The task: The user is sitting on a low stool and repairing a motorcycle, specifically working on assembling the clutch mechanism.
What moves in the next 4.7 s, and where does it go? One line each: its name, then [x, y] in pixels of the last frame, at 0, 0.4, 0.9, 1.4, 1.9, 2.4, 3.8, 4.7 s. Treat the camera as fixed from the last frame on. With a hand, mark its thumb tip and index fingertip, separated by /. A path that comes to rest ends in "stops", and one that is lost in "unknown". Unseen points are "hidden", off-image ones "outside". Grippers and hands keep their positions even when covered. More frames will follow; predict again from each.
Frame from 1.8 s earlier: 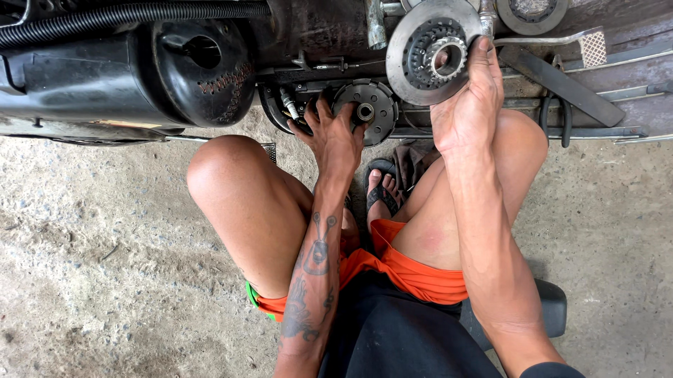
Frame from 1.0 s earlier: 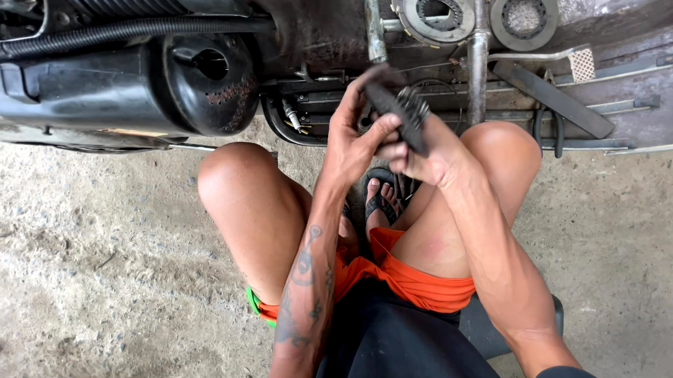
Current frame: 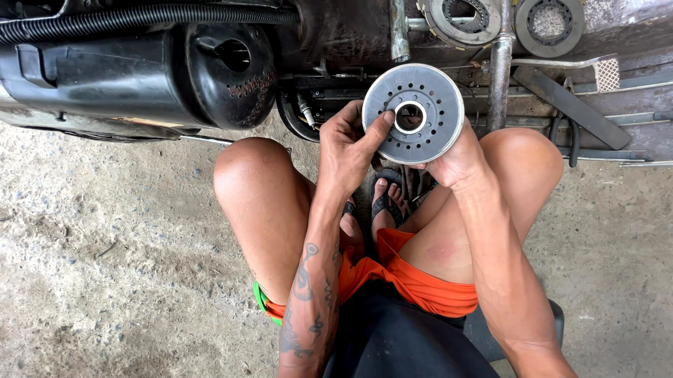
clutch hub with perforated disc and splined centre: [412, 114] [415, 116] [415, 118] [397, 105] [383, 119] [379, 121] [380, 127] [383, 126]
left hand: [391, 115]/[387, 113] [393, 124]/[392, 115] [394, 125]/[395, 116] [340, 106]/[346, 97] [343, 118]/[350, 111] [346, 123]/[350, 116] [339, 124]/[341, 113] [345, 126]/[356, 124]
right hand: [418, 111]/[408, 118] [425, 107]/[413, 112] [433, 100]/[420, 103] [398, 107]/[411, 88] [383, 127]/[383, 102] [381, 134]/[380, 106] [382, 96]/[400, 125] [401, 88]/[413, 125]

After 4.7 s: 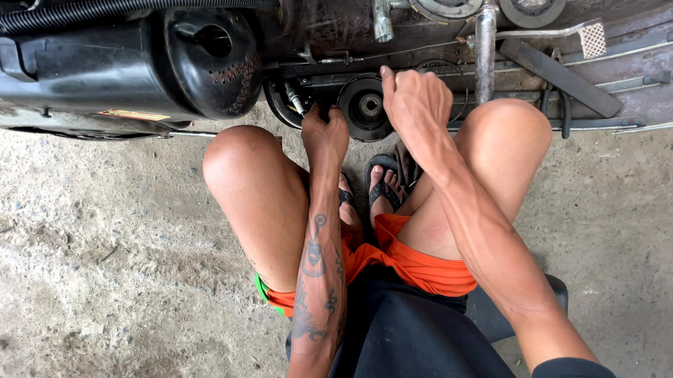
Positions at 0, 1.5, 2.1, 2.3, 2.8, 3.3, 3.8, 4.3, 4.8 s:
steel clutch plate ring: [447, 4] [447, 4] outside outside outside outside [517, 1] [529, 4] [529, 4]
left hand: [331, 109]/[343, 107] [331, 103]/[334, 95] [352, 92]/[355, 77] [348, 91]/[355, 76] [331, 95]/[339, 83] [337, 93]/[348, 83] stops
right hand: [385, 67]/[400, 105] [403, 93]/[403, 96] [439, 27]/[452, 3] [437, 32]/[453, 10] outside [522, 8]/outside [507, 18]/[527, 9] [432, 42]/outside [439, 12]/outside

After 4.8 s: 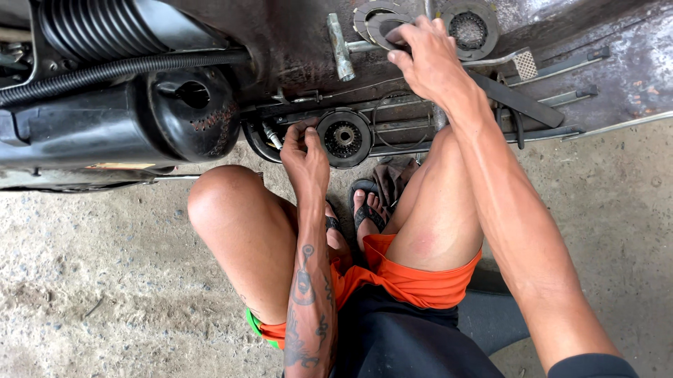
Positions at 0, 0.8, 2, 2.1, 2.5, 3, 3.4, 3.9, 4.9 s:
dark tabbed clutch friction plate: [392, 33] [337, 131] [335, 133] [333, 134] [325, 129] [324, 119] [329, 135] stops
left hand: [309, 131]/[318, 123] [308, 140]/[315, 146] [313, 140]/[312, 133] [312, 139]/[311, 133] [303, 133]/[306, 131] [304, 128]/[304, 124] [307, 143]/[308, 139] [308, 145]/[309, 144] [308, 149]/[314, 144]
right hand: [389, 54]/[391, 40] [365, 124]/[365, 106] [367, 132]/[368, 112] [366, 132]/[367, 112] [359, 123]/[360, 101] [363, 109]/[360, 89] [359, 126]/[364, 118] [358, 135]/[363, 128] [360, 132]/[372, 125]

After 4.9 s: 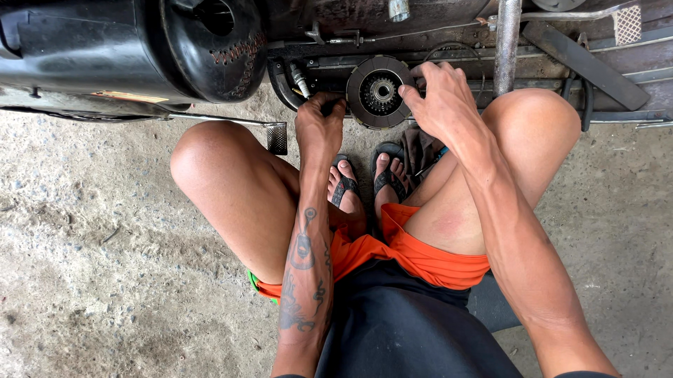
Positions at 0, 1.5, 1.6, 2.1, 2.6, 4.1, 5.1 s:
clutch hub with perforated disc and splined centre: [382, 91] [382, 91] [382, 91] [382, 93] [380, 93] [370, 101] [364, 102]
round metal clutch basket: [378, 104] [378, 104] [378, 104] [378, 104] [378, 104] [368, 110] [364, 111]
left hand: [341, 102]/[348, 97] [347, 102]/[350, 105] [346, 102]/[349, 104] [352, 103]/[326, 95] [353, 102]/[344, 104] [326, 100]/[333, 106] [326, 103]/[337, 111]
right hand: [404, 88]/[418, 81] [408, 85]/[425, 64] [408, 85]/[423, 63] [388, 114]/[393, 78] [384, 116]/[389, 80] [365, 138]/[366, 104] [362, 141]/[373, 125]

